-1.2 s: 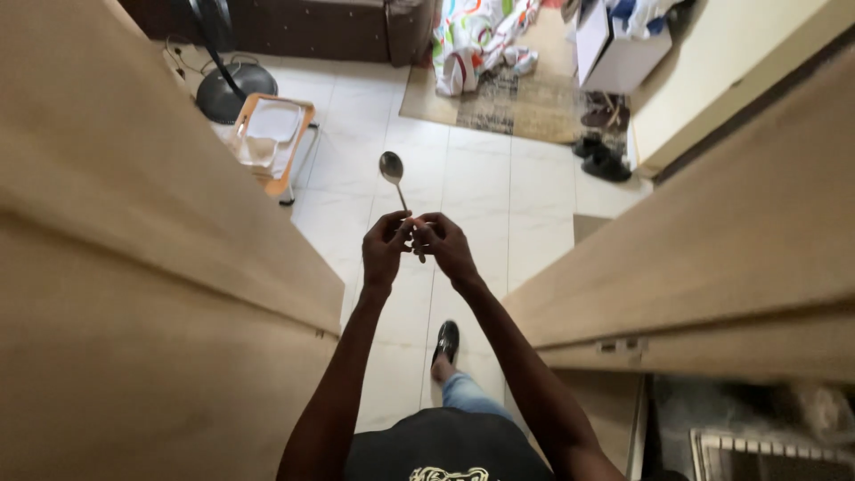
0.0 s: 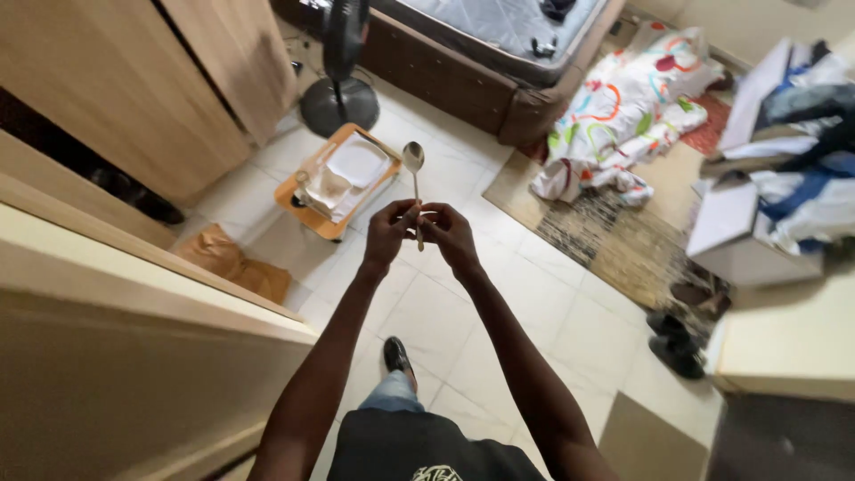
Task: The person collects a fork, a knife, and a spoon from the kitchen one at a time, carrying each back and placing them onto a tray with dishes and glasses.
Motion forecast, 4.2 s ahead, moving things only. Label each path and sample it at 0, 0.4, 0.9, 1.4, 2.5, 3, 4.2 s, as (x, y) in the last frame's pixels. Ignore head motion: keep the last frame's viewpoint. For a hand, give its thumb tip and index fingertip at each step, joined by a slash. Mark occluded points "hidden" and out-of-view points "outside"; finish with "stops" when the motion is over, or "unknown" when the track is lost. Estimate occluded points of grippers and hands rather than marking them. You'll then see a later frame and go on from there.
metal spoon: (417, 191) (360, 135) (302, 100) (286, 105) (304, 189) (315, 211) (312, 205)
left hand: (416, 208)/(420, 203) (360, 146)/(364, 145) (307, 109)/(312, 110) (295, 106)/(297, 110) (310, 193)/(310, 196) (320, 215)/(318, 217) (323, 210)/(322, 210)
right hand: (422, 217)/(421, 208) (369, 155)/(367, 148) (318, 116)/(314, 112) (313, 116)/(304, 114) (320, 199)/(320, 200) (332, 212)/(332, 214) (327, 197)/(328, 199)

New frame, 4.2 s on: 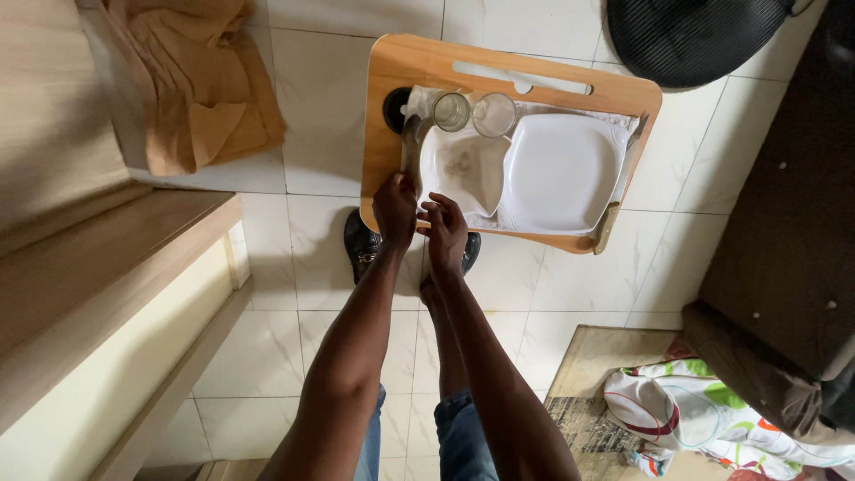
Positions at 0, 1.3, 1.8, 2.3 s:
left hand: (408, 186)/(410, 179) (437, 197)/(428, 168) (442, 134)/(421, 112) (444, 110)/(438, 94)
right hand: (433, 206)/(432, 196) (504, 195)/(512, 178) (512, 126)/(524, 113) (512, 119)/(516, 103)

